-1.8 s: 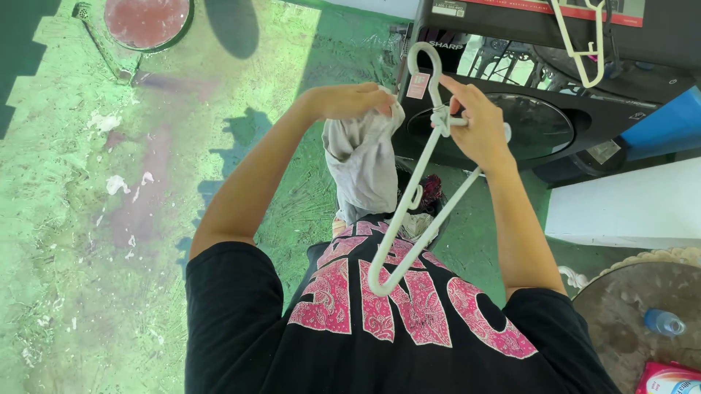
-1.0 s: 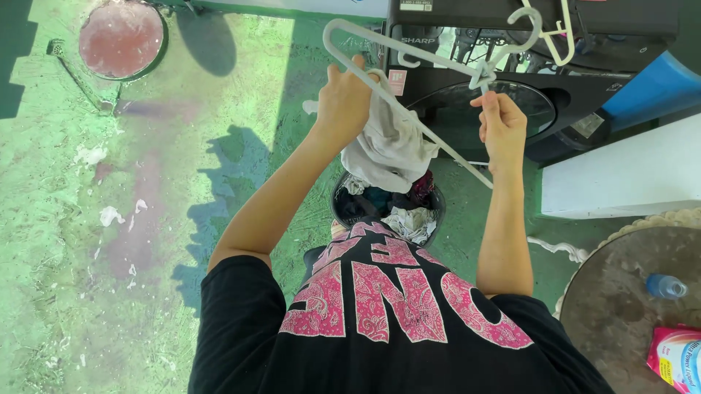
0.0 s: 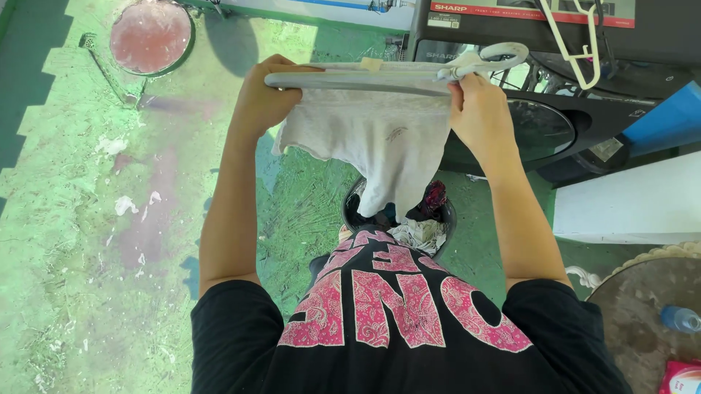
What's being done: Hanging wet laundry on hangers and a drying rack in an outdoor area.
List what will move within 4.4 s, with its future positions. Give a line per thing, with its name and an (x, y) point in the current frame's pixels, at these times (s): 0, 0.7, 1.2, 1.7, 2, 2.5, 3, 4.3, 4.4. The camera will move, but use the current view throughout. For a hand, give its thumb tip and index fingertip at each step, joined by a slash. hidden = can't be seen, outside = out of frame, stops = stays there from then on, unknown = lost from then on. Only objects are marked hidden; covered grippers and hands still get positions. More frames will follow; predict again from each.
light gray plastic hanger: (422, 77) (447, 66) (455, 51) (445, 51) (461, 62) (482, 59) (496, 36) (252, 99) (209, 117)
light gray sleeveless shirt: (378, 131) (390, 115) (422, 120) (398, 116) (420, 126) (440, 132) (423, 114) (296, 158) (267, 167)
left hand: (297, 94)/(320, 71) (317, 74)/(328, 72) (329, 89)/(356, 88) (305, 77)/(295, 65) (332, 82)/(342, 76) (361, 108)/(362, 116) (364, 35)/(338, 72) (230, 119)/(213, 97) (192, 146)/(148, 122)
right hand: (454, 87)/(458, 84) (477, 62)/(485, 64) (501, 46)/(504, 36) (477, 56)/(480, 52) (492, 69)/(496, 63) (516, 59)/(520, 44) (523, 58)/(532, 41) (374, 77)/(356, 52) (326, 77)/(323, 70)

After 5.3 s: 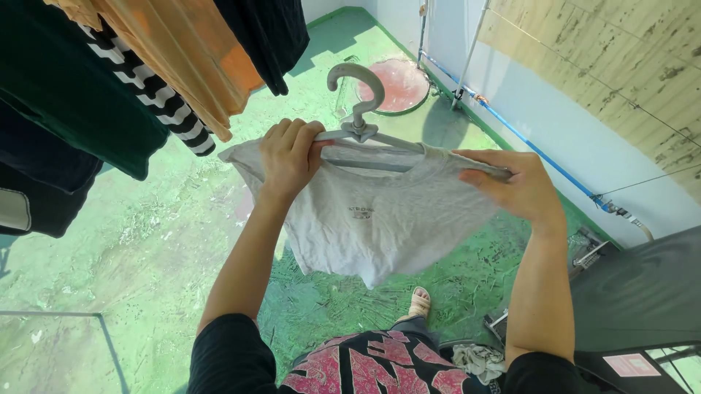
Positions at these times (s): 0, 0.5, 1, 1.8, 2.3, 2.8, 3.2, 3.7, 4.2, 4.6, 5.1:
light gray plastic hanger: (359, 140) (342, 45) outside outside outside outside hidden hidden hidden hidden hidden
light gray sleeveless shirt: (367, 213) (388, 124) (365, 30) outside outside outside (489, 138) stops
left hand: (328, 135)/(319, 129) (307, 50)/(315, 34) outside outside outside outside (396, 117)/(406, 111) (460, 313)/(464, 323) (471, 380)/(469, 383) outside outside
right hand: (462, 178)/(460, 152) (434, 75)/(430, 52) outside outside outside outside (447, 188)/(451, 184) (445, 370)/(446, 371) outside outside outside

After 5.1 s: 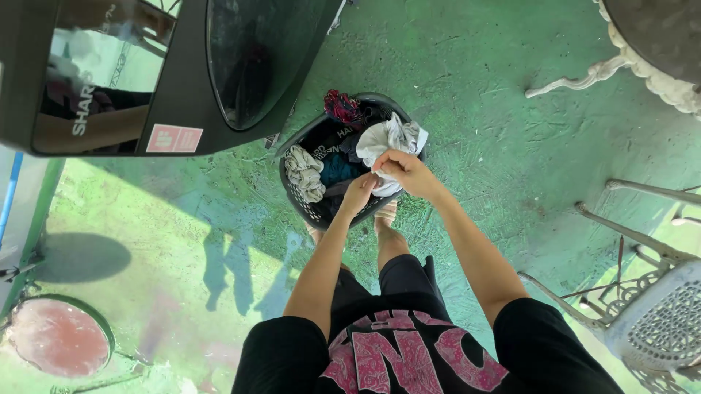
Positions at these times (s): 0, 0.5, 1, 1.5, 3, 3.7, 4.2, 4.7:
white T-shirt with gray seams: (391, 148) (328, 188) (315, 183) (309, 171) (317, 227) (252, 179) (261, 229) (240, 252)
cream plastic hanger: hidden hidden outside outside outside outside outside (27, 304)
black plastic hanger: hidden hidden outside outside (128, 384) outside outside outside
left hand: (378, 179)/(380, 187) (276, 224)/(267, 213) (255, 222)/(248, 214) (252, 184)/(253, 197) (206, 322)/(240, 296) (161, 263)/(151, 250) (171, 319)/(157, 304) (147, 377)/(149, 367)
right hand: (385, 168)/(380, 170) (362, 225)/(337, 214) (215, 145)/(204, 120) outside (98, 182)/(77, 167) outside outside (166, 243)/(130, 238)

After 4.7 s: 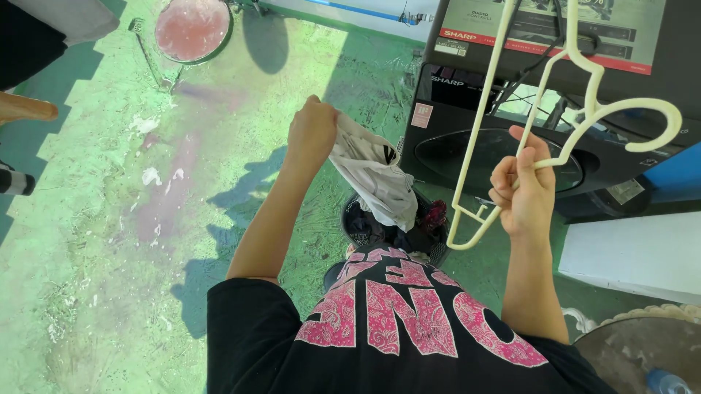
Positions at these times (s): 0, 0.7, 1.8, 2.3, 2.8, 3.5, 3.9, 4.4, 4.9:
white T-shirt with gray seams: (375, 173) (350, 194) (324, 179) (359, 182) (364, 197) (364, 153) (352, 144) (323, 167) (303, 207)
cream plastic hanger: (537, 98) (456, 90) (319, 78) (325, 137) (364, 141) (340, 86) (317, 67) (275, 90) (224, 141)
left hand: (331, 121)/(335, 121) (369, 155)/(368, 126) (291, 58)/(292, 75) (275, 140)/(275, 134) (344, 118)/(341, 104) (296, 87)/(281, 59) unknown
right hand: (524, 147)/(513, 127) (387, 113)/(385, 114) (335, 197)/(342, 173) (433, 152)/(454, 150) (382, 150)/(407, 126) (402, 68)/(415, 67) (429, 51)/(435, 50) (368, 56)/(389, 39) (309, 94)/(324, 64)

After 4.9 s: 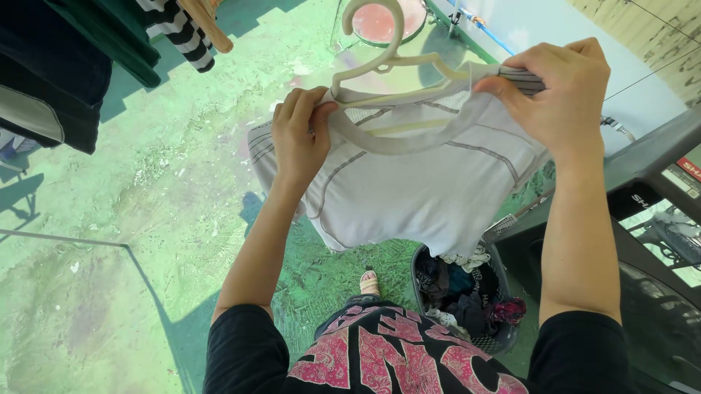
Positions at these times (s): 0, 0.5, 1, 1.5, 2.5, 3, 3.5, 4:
white T-shirt with gray seams: (405, 181) (390, 162) (377, 151) (386, 136) (391, 6) outside outside outside
cream plastic hanger: (394, 88) (383, 76) (366, 66) (376, 43) outside outside outside outside
left hand: (326, 107)/(326, 94) (343, 77)/(329, 42) (322, 43)/(307, 54) (325, 29)/(311, 30) outside outside outside outside
right hand: (482, 97)/(512, 82) (473, 88)/(503, 77) (485, 87)/(496, 67) (501, 53)/(510, 48) outside outside outside outside

